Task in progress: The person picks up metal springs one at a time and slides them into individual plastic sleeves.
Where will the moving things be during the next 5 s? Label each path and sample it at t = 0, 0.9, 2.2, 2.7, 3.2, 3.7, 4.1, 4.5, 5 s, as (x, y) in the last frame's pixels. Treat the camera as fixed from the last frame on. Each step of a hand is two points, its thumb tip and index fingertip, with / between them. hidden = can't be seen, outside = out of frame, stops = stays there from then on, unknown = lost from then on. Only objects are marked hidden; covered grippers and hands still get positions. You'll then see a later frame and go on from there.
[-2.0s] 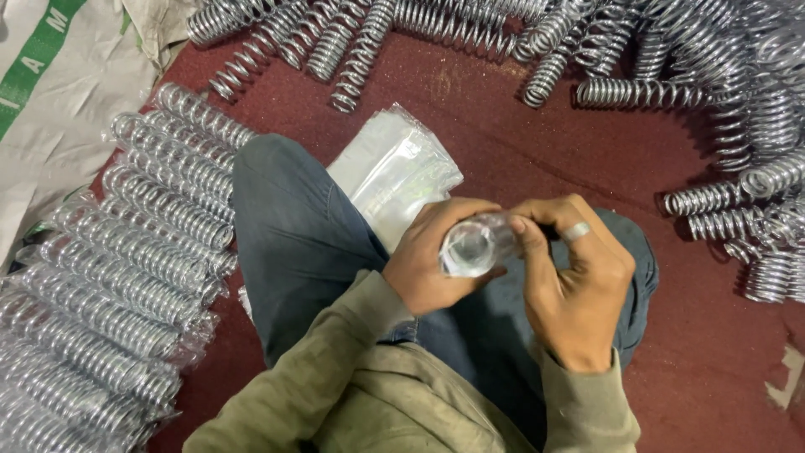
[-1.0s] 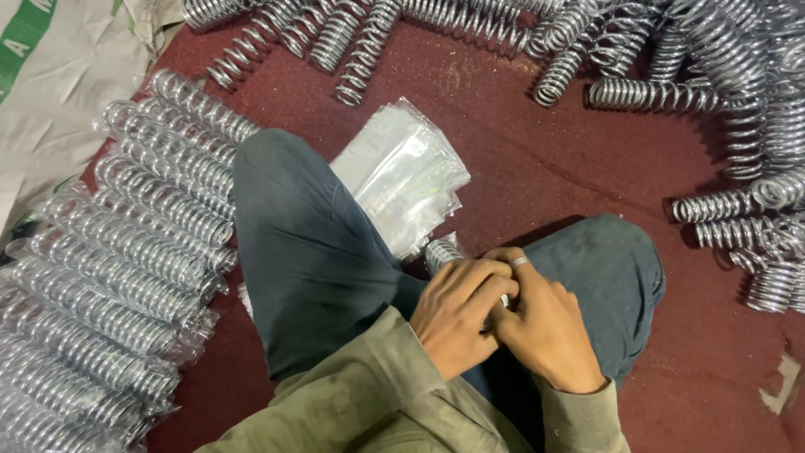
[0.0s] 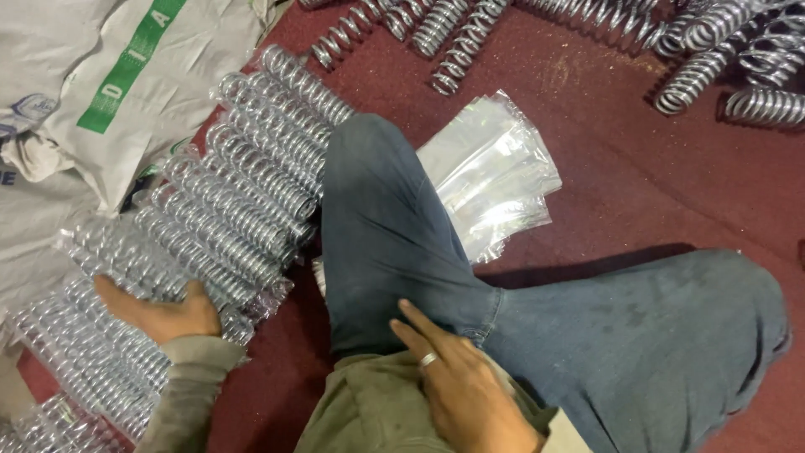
metal coil spring: (468, 48) (522, 47) (577, 249) (577, 249) (577, 249) (577, 249) (577, 249) (577, 249) (562, 239)
clear plastic sleeve: hidden hidden (498, 140) (551, 384) (529, 408) (515, 395) (576, 333) (585, 259) (550, 247)
left hand: (203, 281)/(115, 272) (518, 79)/(520, 54) (529, 126)/(515, 123) (540, 329)/(561, 336) (573, 355)/(572, 331) (524, 315)/(525, 345) (562, 237)/(560, 252) (548, 218)/(548, 233) (521, 217)/(514, 225)
right hand: (437, 374)/(395, 324) (514, 265)/(525, 229) (562, 237)/(677, 143) (629, 317)/(607, 319) (601, 349)/(596, 341) (579, 334)/(564, 344) (610, 261)/(610, 264) (584, 241)/(572, 236) (559, 233)/(555, 229)

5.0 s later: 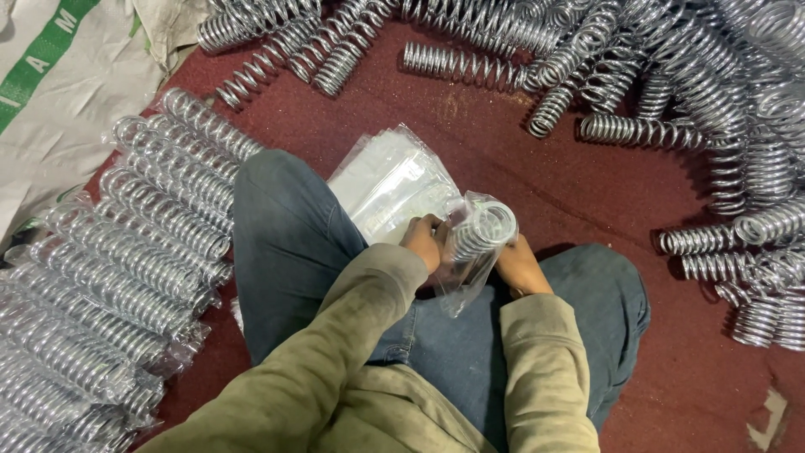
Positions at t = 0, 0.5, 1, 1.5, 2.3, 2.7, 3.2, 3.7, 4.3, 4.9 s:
metal coil spring: (479, 233) (478, 228) (479, 233) (484, 228) (481, 234) (452, 258) (485, 289) (397, 214) (147, 258) hidden
clear plastic sleeve: (475, 245) (476, 239) (489, 230) (495, 223) (485, 229) (456, 264) (487, 289) (399, 214) (147, 258) hidden
metal coil spring: (352, 49) (352, 49) (352, 49) (352, 49) (352, 49) (352, 49) (352, 49) (352, 49) (352, 49) (383, 33)
left hand: (447, 221)/(443, 230) (448, 215)/(447, 227) (433, 234)/(427, 230) (455, 254)/(460, 221) (475, 250)/(491, 212) (498, 267)/(506, 248) (527, 347)/(533, 300) (379, 250)/(381, 217) (170, 252)/(136, 211) (362, 104)/(357, 61)
right hand: (481, 231)/(477, 229) (479, 249)/(505, 216) (596, 189)/(615, 214) (494, 255)/(503, 226) (521, 226)/(506, 217) (479, 273)/(471, 271) (522, 314)/(510, 266) (423, 308)/(410, 240) (449, 320)/(450, 283) (463, 303)/(463, 279)

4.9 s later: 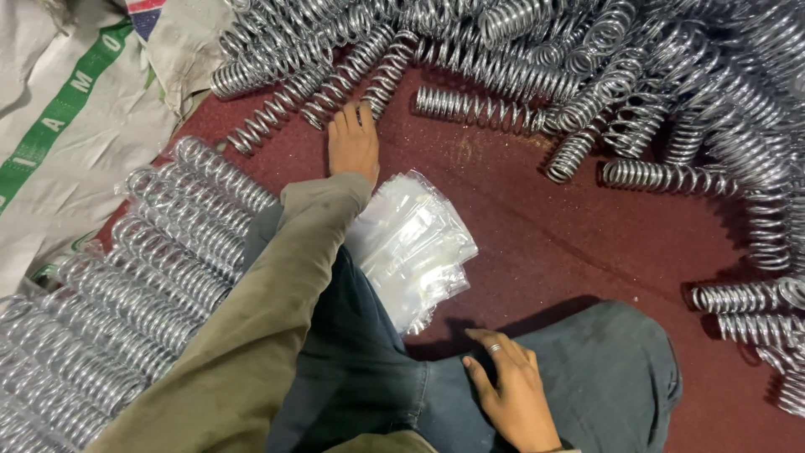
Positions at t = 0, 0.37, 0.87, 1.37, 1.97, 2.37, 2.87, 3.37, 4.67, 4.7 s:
metal coil spring: (387, 76) (402, 139) (527, 263) (485, 269) (477, 312) stops
clear plastic sleeve: hidden hidden hidden (360, 171) (442, 369) outside outside outside (509, 359) (515, 365)
left hand: (367, 141)/(362, 100) (412, 178)/(403, 165) (373, 180)/(365, 178) (350, 181)/(347, 173) (461, 340)/(453, 313) (449, 422)/(482, 450) (483, 428)/(482, 410) (450, 365)/(457, 388) (472, 275)/(477, 284) (470, 266)/(478, 276)
right hand: (467, 361)/(467, 334) (464, 346)/(462, 319) (480, 251)/(520, 241) (447, 267)/(473, 248) (453, 349)/(478, 331) (577, 393)/(567, 390) (511, 406)/(514, 409) (512, 392)/(501, 406) (520, 285)/(511, 295) (518, 283)/(508, 294)

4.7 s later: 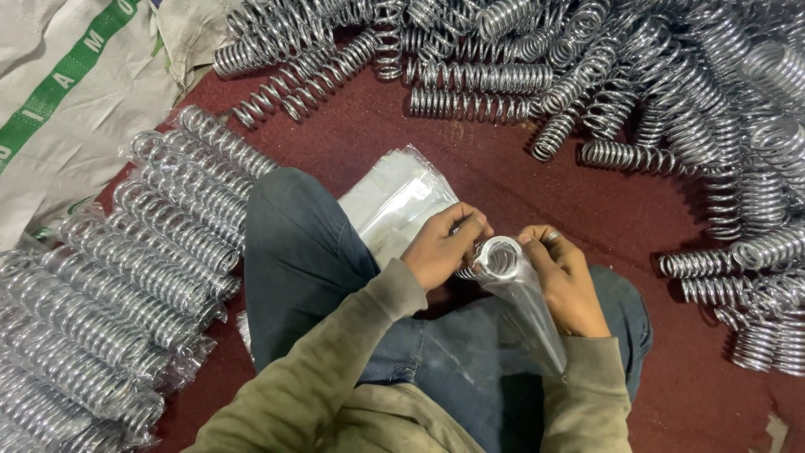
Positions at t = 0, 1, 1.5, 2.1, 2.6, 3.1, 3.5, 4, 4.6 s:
metal coil spring: (491, 259) (491, 259) (491, 259) (483, 259) (484, 237) (486, 324) (502, 334) (500, 323) (251, 261)
clear plastic sleeve: (523, 308) (504, 304) (487, 267) (488, 250) (487, 226) (480, 312) (496, 328) (501, 318) (267, 253)
left hand: (483, 222)/(489, 232) (479, 250)/(475, 260) (459, 245)/(457, 244) (445, 270)/(450, 251) (483, 274)/(456, 248) (492, 314)/(508, 281) (528, 336)/(526, 330) (509, 381)/(499, 307) (301, 274)/(271, 228)
right hand: (525, 236)/(516, 246) (524, 238)/(514, 247) (496, 252)/(492, 252) (484, 266)/(491, 255) (445, 305)/(478, 270) (505, 301)/(484, 293) (508, 328)/(528, 304) (533, 341)/(510, 302) (334, 402)/(319, 344)

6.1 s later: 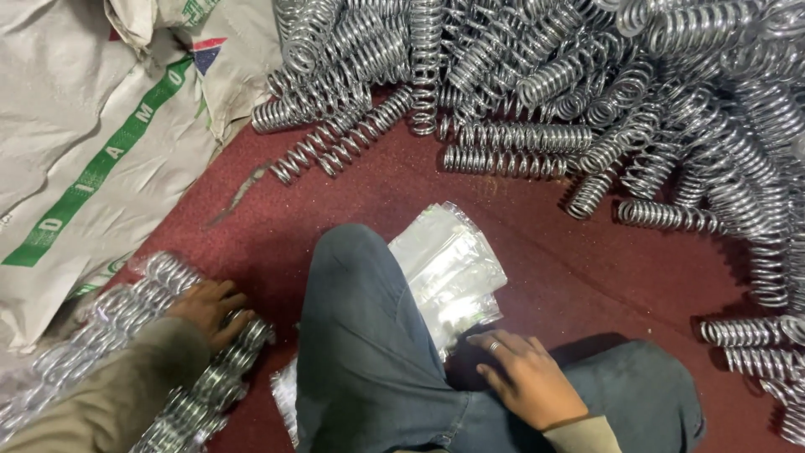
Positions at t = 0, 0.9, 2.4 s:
row of sleeved springs: (132, 365) (97, 373) (97, 373)
left hand: (206, 344)/(251, 305) (279, 332)/(270, 281) (413, 228)/(390, 170)
right hand: (481, 366)/(472, 337) (465, 157)/(490, 137) (675, 324)/(645, 329)

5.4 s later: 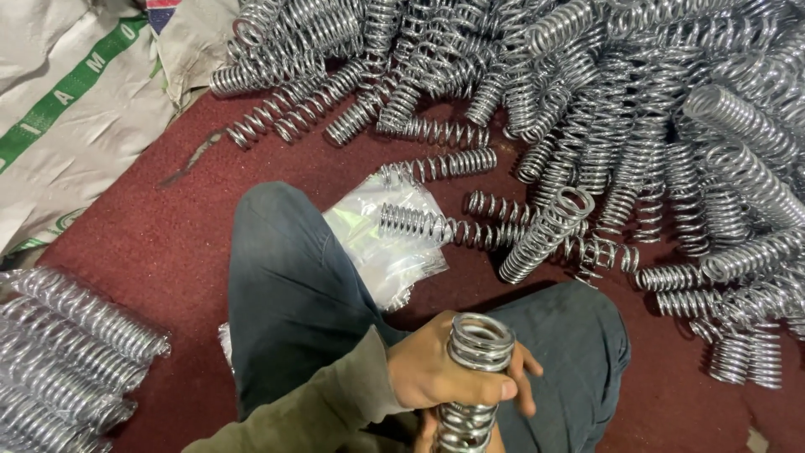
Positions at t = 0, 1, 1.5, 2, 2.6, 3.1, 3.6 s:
metal coil spring: (472, 381) (467, 295) (464, 289) (470, 304) stops
clear plastic sleeve: hidden hidden (373, 192) (419, 373) (482, 425) (451, 427) (474, 427)
left hand: (514, 386)/(517, 383) (376, 213)/(354, 187) (373, 179)/(365, 169) (453, 391)/(441, 353) outside (465, 367)/(470, 368) (403, 333)/(495, 325)
right hand: (423, 414)/(432, 424) (454, 301)/(478, 281) (438, 303)/(478, 265) (520, 381)/(518, 363) (532, 366)/(525, 373) (495, 368)/(492, 377) (522, 405)/(518, 403)

